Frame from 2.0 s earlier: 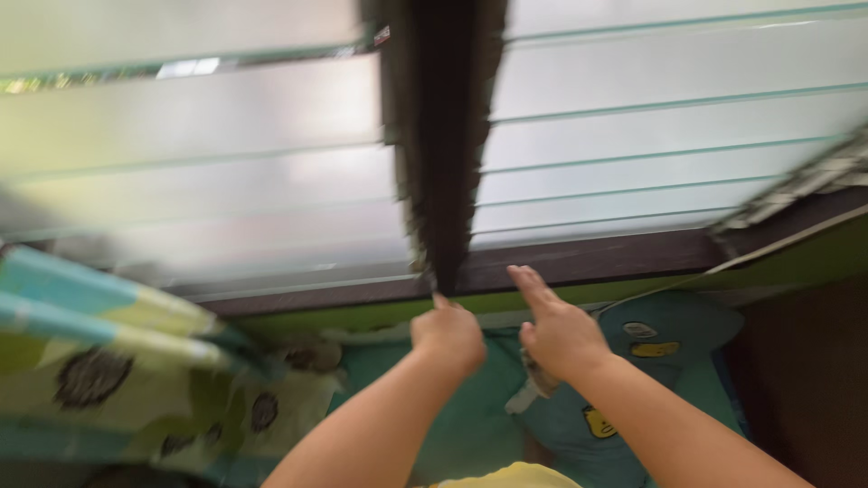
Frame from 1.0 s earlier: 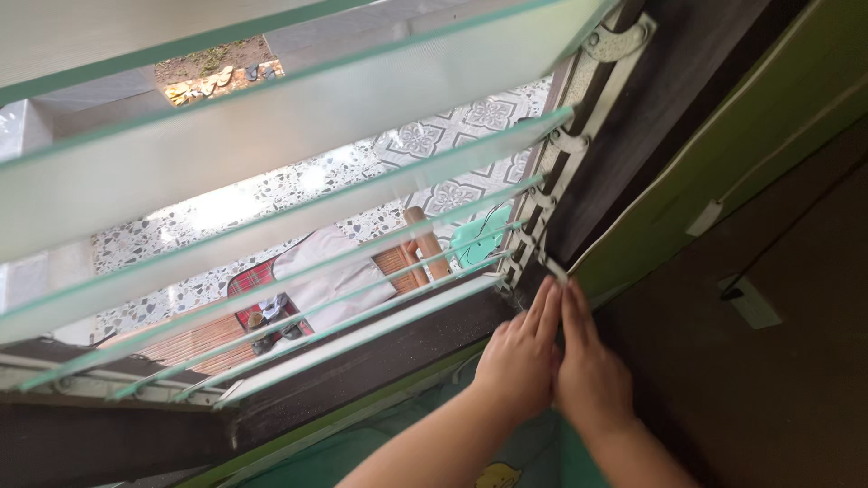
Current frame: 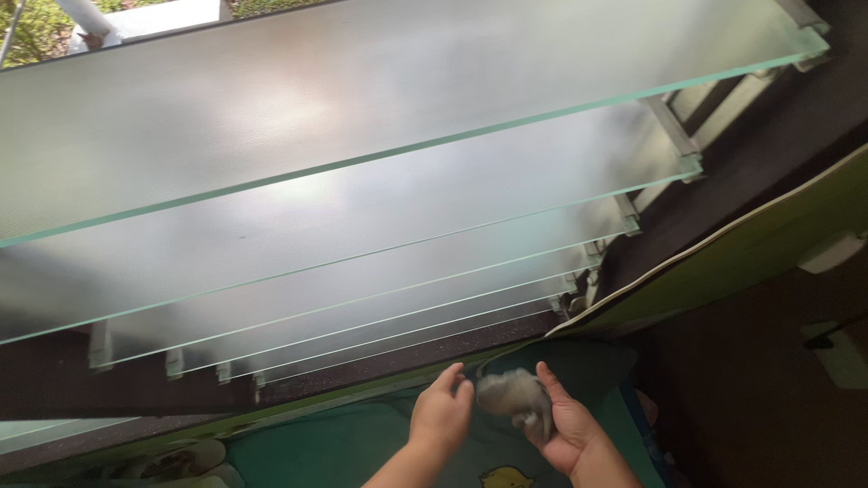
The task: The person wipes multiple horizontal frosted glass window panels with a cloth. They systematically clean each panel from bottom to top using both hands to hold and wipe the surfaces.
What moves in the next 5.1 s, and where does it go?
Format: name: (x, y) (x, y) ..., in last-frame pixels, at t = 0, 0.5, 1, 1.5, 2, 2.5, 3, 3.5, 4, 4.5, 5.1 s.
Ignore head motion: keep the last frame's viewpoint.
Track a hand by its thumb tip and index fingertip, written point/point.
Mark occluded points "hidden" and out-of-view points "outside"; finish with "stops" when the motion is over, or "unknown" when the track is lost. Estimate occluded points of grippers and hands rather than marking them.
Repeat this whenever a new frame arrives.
gray cleaning cloth: (515, 400) (461, 385) (447, 399) (458, 411) (482, 409) outside outside (538, 487) (519, 418) (538, 349) (447, 352)
teal pillow with yellow duck print: (549, 420) (549, 420) (549, 420) (549, 420) (550, 437) outside outside outside (689, 475) stops
left hand: (473, 384)/(459, 357) (465, 408)/(431, 357) (432, 411)/(430, 404) (440, 424)/(455, 390) (467, 419)/(485, 385) outside outside/(599, 478) (524, 483)/(543, 457) (518, 412)/(528, 388) (409, 394)/(393, 353) (313, 391)/(311, 368)
right hand: (542, 367)/(524, 381) (483, 385)/(472, 365) (484, 403)/(469, 401) (499, 400)/(505, 394) (543, 427)/(548, 410) outside outside outside (542, 402)/(522, 393) (520, 348)/(549, 321) (425, 374)/(453, 313)

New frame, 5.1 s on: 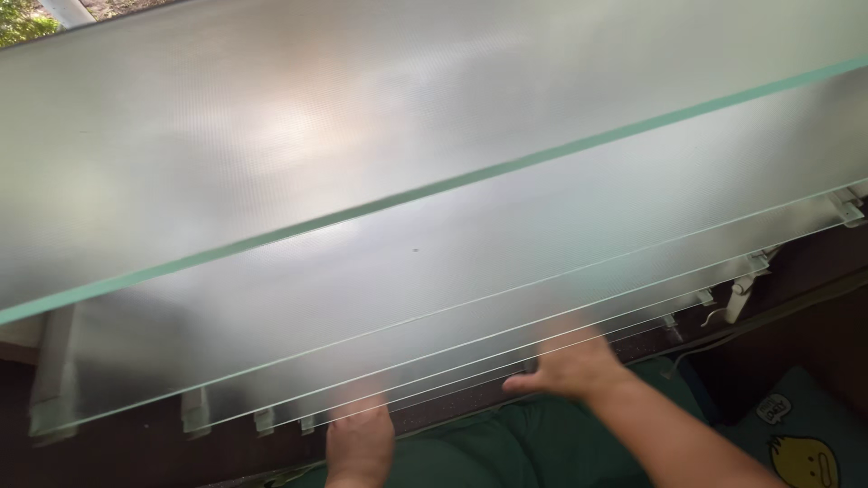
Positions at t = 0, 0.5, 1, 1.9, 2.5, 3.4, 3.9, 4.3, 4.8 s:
gray cleaning cloth: (532, 361) hidden hidden (614, 320) (517, 355) (437, 368) (570, 329) (652, 311) (646, 348)
left hand: (376, 410)/(370, 384) (377, 415)/(375, 380) (372, 426)/(361, 376) (448, 386)/(445, 351) (406, 412)/(401, 374) (398, 397)/(392, 370) (420, 402)/(399, 359) (431, 400)/(416, 370) (436, 408)/(418, 381)
right hand: (510, 387)/(532, 315) (426, 383)/(423, 359) (368, 387)/(362, 369) (631, 316)/(629, 300) (542, 369)/(526, 342) (436, 365)/(445, 356) (579, 326)/(575, 303) (678, 321)/(659, 290) (697, 314)/(674, 299)

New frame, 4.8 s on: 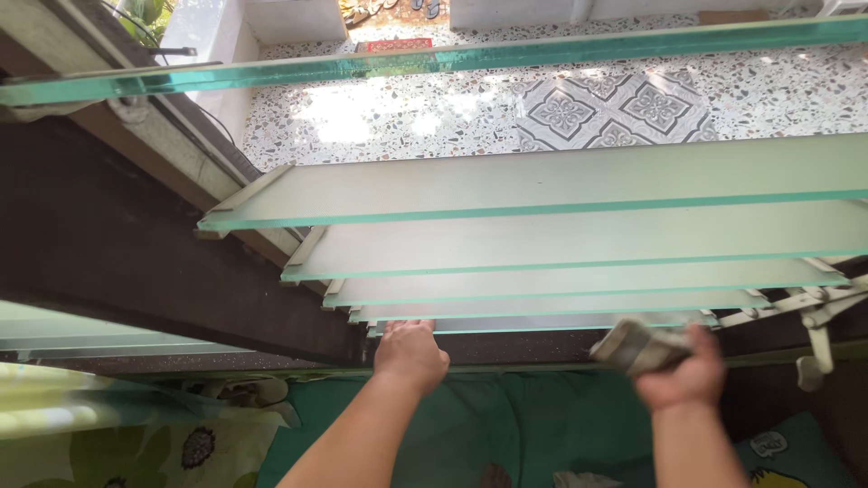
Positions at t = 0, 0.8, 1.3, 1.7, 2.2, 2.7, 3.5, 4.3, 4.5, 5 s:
gray cleaning cloth: (639, 348) (441, 352) (468, 345) (586, 338) (638, 333) (471, 347) (465, 368) (684, 369) (738, 374) (676, 324)
left hand: (439, 351)/(427, 327) (421, 362)/(420, 352) (423, 355)/(427, 336) (420, 360)/(429, 330) (422, 358)/(427, 331) (423, 366)/(429, 338) (407, 332)/(416, 348) (393, 313)/(405, 318) (383, 301)/(396, 310) (382, 314)/(387, 308)
right hand: (694, 326)/(677, 311) (470, 325)/(440, 308) (520, 318)/(489, 303) (646, 312)/(622, 286) (691, 303)/(671, 287) (525, 314)/(498, 301) (485, 324)/(475, 327) (700, 335)/(692, 334) (751, 343)/(743, 344) (639, 315)/(678, 297)

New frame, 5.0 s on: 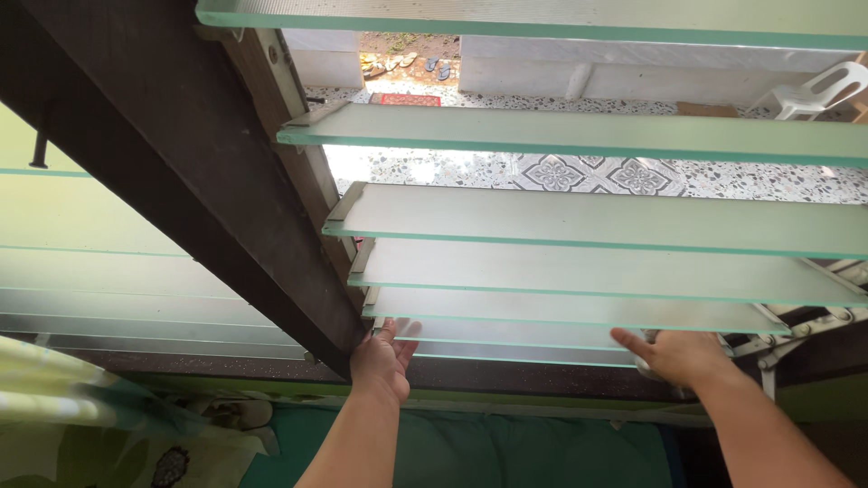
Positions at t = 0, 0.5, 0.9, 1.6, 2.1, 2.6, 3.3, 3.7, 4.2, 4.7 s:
gray cleaning cloth: (651, 350) (470, 318) (415, 316) (531, 326) (624, 334) (525, 324) hidden hidden hidden hidden
left hand: (389, 320)/(391, 316) (374, 321)/(388, 322) (375, 321)/(396, 328) (490, 365)/(452, 313) (522, 368)/(504, 309) (501, 372)/(502, 321) (427, 369)/(429, 331) (491, 359)/(490, 331) (617, 320)/(610, 306) (635, 344)/(626, 315)
right hand: (619, 339)/(653, 327) (457, 372)/(470, 334) (407, 355)/(405, 327) (540, 338)/(535, 322) (620, 352)/(642, 324) (513, 362)/(523, 325) (420, 341)/(422, 318) (497, 358)/(494, 323) (622, 341)/(619, 315) (640, 342)/(634, 318)

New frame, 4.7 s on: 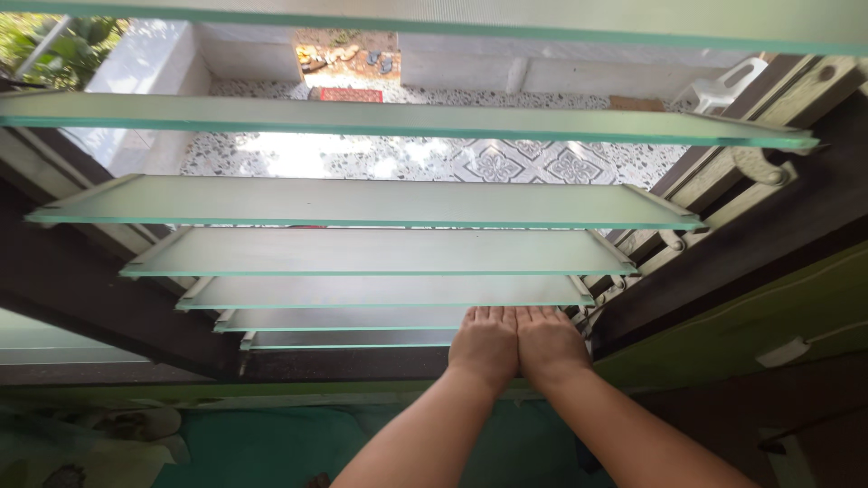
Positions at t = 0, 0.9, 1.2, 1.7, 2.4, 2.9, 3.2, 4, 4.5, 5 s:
gray cleaning cloth: hidden (535, 352) (518, 336) (362, 349) (367, 365) (479, 349) (523, 335) (464, 330) (334, 346) (329, 345)
left hand: (512, 333)/(508, 305) (506, 346)/(516, 329) (488, 326)/(489, 318) (330, 348)/(342, 333) (339, 360)/(364, 351) (440, 326)/(463, 319) (449, 313)/(473, 297) (433, 313)/(452, 303) (302, 329)/(326, 314) (290, 332)/(317, 314)
right hand: (522, 331)/(519, 307) (582, 330)/(544, 315) (556, 299)/(532, 280) (397, 313)/(371, 301) (398, 327)/(371, 318) (517, 312)/(498, 297) (563, 303)/(546, 287) (508, 295)/(482, 279) (372, 314)/(348, 290) (365, 314)/(342, 296)

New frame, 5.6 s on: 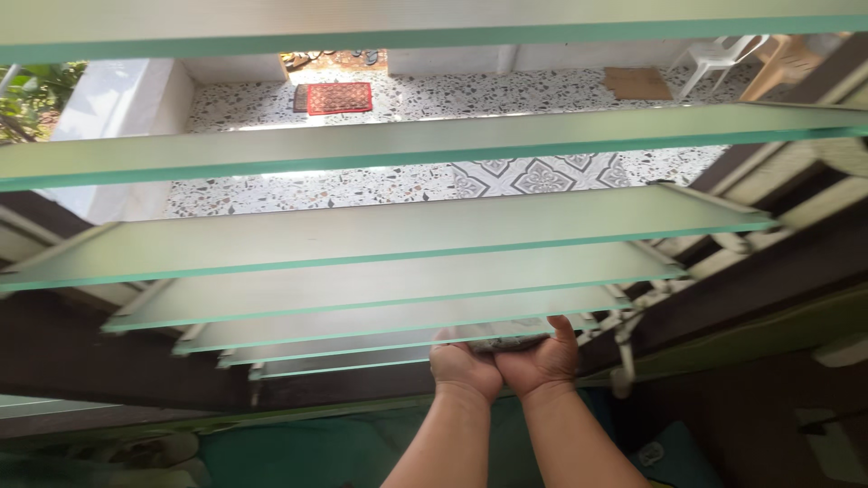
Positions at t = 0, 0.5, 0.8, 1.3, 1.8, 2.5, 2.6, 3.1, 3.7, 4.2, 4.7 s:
gray cleaning cloth: (505, 336) (535, 344) (562, 327) (564, 314) (411, 327) (300, 344) (319, 340) (492, 321) (572, 316) (480, 327) (304, 355)
left hand: (449, 322)/(466, 301) (518, 337)/(526, 325) (533, 325)/(539, 312) (553, 308)/(547, 281) (390, 341)/(394, 300) (299, 368)/(294, 331) (316, 368)/(315, 323) (486, 356)/(483, 295) (573, 351)/(566, 300) (470, 368)/(471, 308) (297, 406)/(293, 335)
right hand: (549, 313)/(521, 285) (556, 325)/(534, 316) (594, 296)/(563, 289) (589, 290)/(575, 270) (458, 310)/(432, 282) (354, 334)/(302, 308) (381, 329)/(326, 303) (576, 310)/(502, 277) (651, 310)/(597, 278) (538, 322)/(490, 291) (332, 364)/(308, 323)

